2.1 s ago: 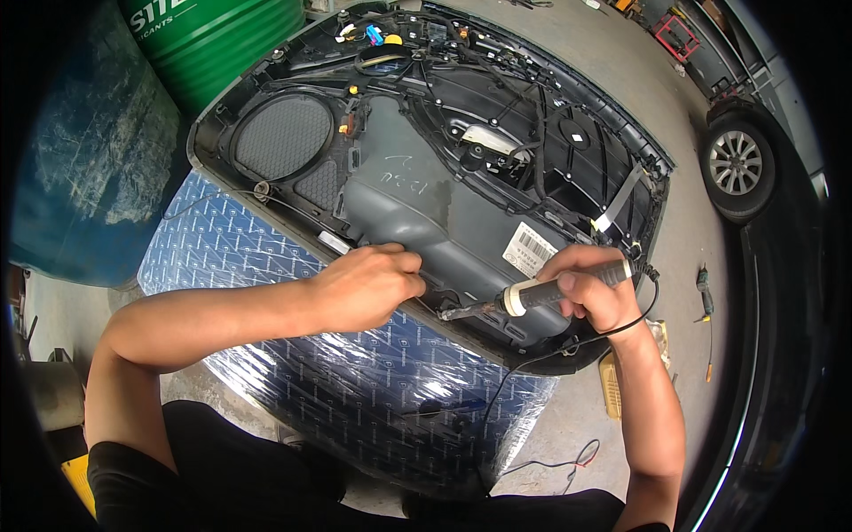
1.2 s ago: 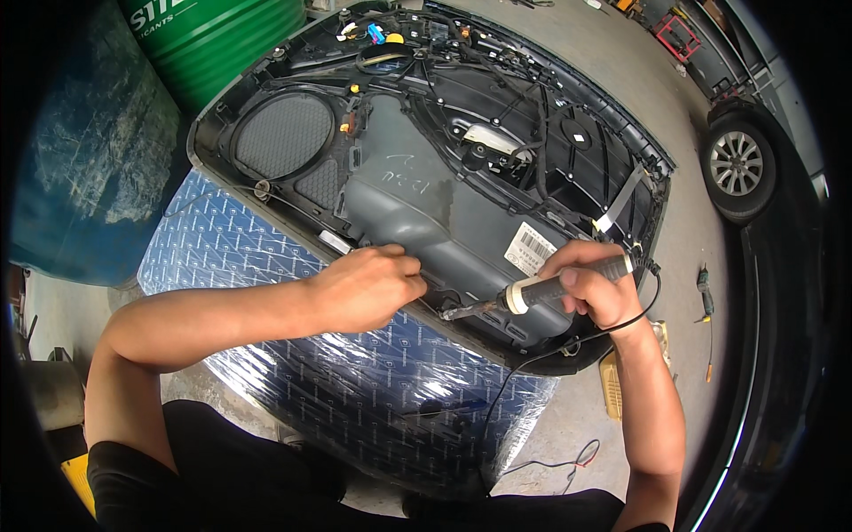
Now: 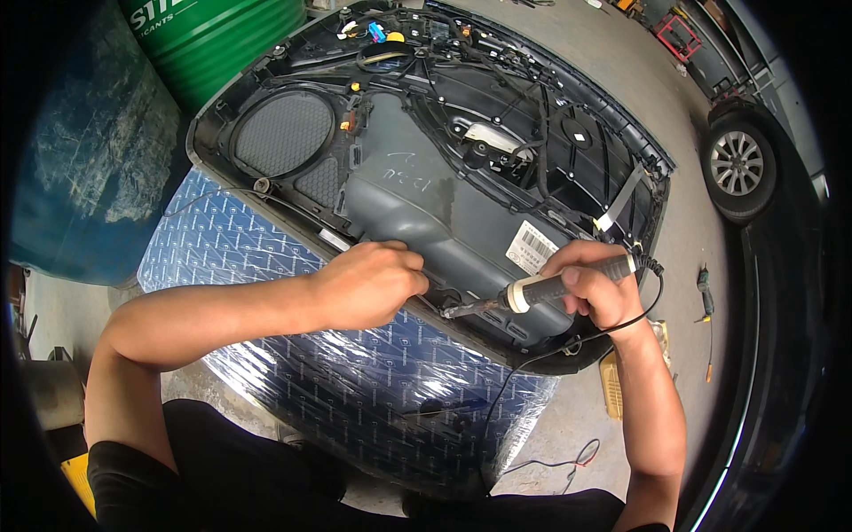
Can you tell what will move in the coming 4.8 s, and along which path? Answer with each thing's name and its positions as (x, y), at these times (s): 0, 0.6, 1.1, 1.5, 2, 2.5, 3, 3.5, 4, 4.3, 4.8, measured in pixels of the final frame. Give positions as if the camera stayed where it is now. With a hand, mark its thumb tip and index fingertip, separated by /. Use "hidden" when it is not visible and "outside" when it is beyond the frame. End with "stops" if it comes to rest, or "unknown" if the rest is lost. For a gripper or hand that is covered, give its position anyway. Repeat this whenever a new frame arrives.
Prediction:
right hand: (568, 278)/(546, 278) (566, 269)/(544, 274) (566, 273)/(545, 277) (568, 273)/(547, 277) (573, 277)/(551, 276) (577, 274)/(553, 277) (579, 260)/(553, 271) (574, 259)/(550, 272) (574, 256)/(550, 271) (573, 254)/(549, 270) (581, 258)/(554, 272)

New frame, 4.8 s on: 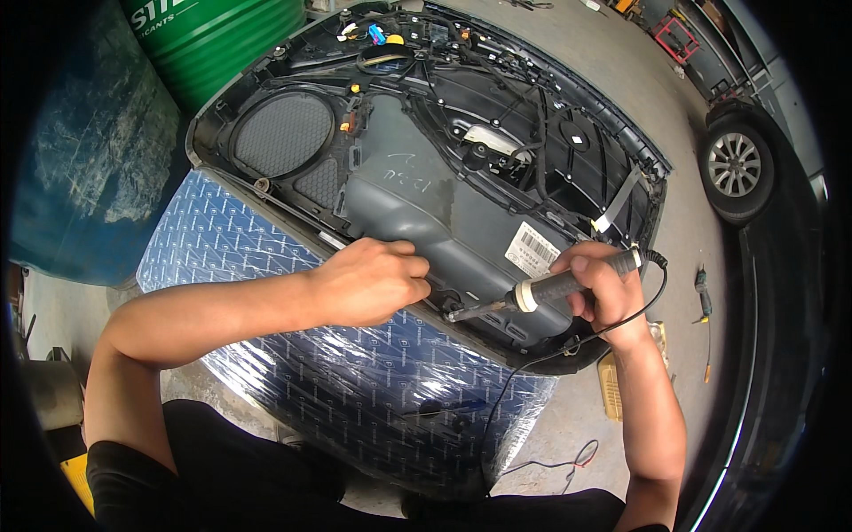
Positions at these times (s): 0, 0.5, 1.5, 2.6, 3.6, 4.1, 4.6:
left hand: (391, 297)/(400, 294) (393, 296)/(402, 294) (393, 292)/(401, 290) (395, 291)/(403, 289) (396, 294)/(405, 294) (412, 297)/(412, 297) (408, 299)/(423, 298)
right hand: (579, 259)/(553, 273) (570, 260)/(546, 275) (565, 263)/(546, 276) (567, 251)/(544, 269) (575, 266)/(555, 278) (597, 269)/(571, 277) (587, 272)/(561, 280)

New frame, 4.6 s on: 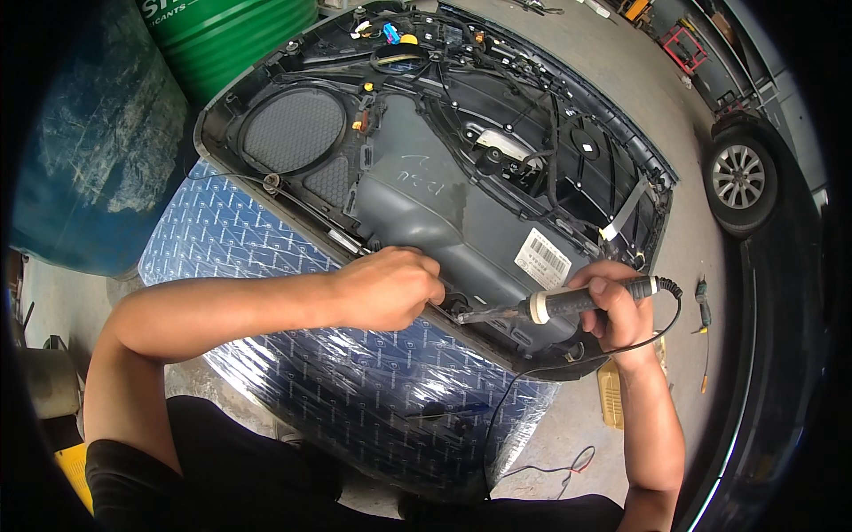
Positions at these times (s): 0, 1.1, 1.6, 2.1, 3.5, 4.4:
soldering iron with gray and white handle: (558, 303) (553, 305) (549, 305) (545, 307) (524, 280) (518, 277)
left hand: (416, 300)/(431, 300) (398, 292)/(404, 293) (394, 292)/(405, 292) (404, 293)/(408, 293) stops
right hand: (596, 280)/(570, 287) (586, 285)/(562, 291) (582, 288)/(561, 292) (578, 291)/(559, 293) (539, 251)/(528, 261) (528, 242)/(516, 254)

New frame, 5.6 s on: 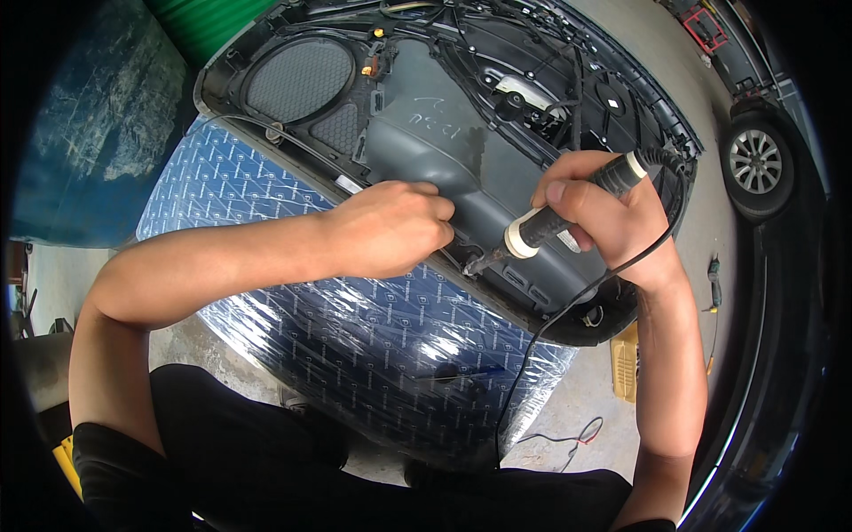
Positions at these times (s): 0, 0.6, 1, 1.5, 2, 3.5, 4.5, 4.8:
soldering iron with gray and white handle: (545, 223) (548, 223) (554, 227) (555, 221) (568, 227) (586, 250) stops
right hand: (554, 186)/(541, 200) (561, 193)/(553, 203) (574, 197)/(558, 210) (573, 188)/(557, 200) (596, 185)/(573, 206) (624, 224)/(598, 233) stops

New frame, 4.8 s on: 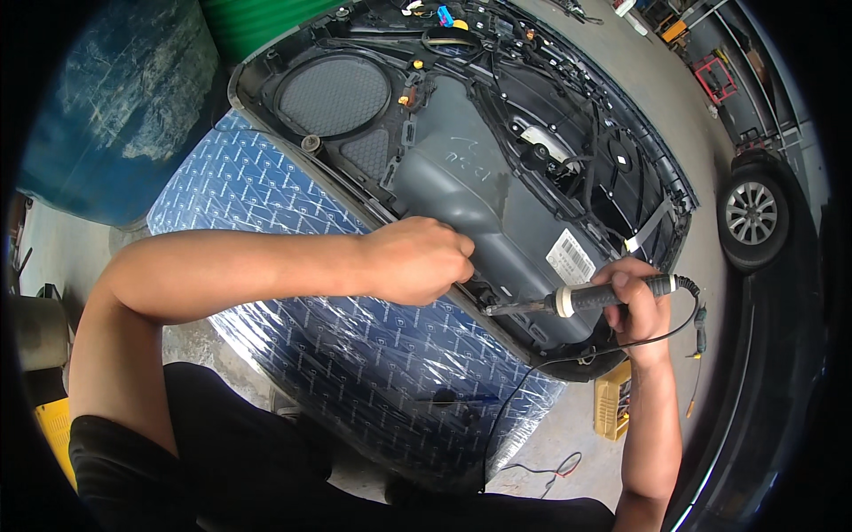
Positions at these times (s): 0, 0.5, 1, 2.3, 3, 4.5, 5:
soldering iron with gray and white handle: (583, 298) (584, 298) (579, 300) (581, 310) (581, 311) (579, 308) (598, 313)
right hand: (620, 276)/(596, 285) (622, 277)/(599, 284) (612, 282)/(591, 286) (616, 294)/(596, 297) (615, 296)/(594, 300) (614, 287)/(594, 295) (637, 293)/(614, 302)

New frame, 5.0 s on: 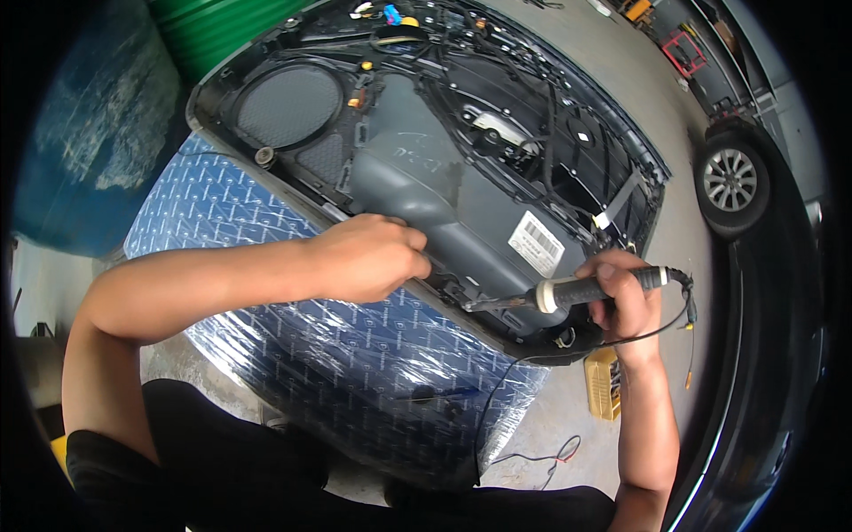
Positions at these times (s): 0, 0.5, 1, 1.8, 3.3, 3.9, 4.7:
soldering iron with gray and white handle: (566, 293) (571, 296) (562, 291) (548, 285) (535, 271) (529, 268) (525, 267)
right hand: (604, 268)/(581, 280) (600, 275)/(579, 282) (593, 271)/(569, 275) (587, 264)/(563, 270) (568, 250)/(547, 256) (558, 248)/(537, 252) (552, 251)/(533, 252)

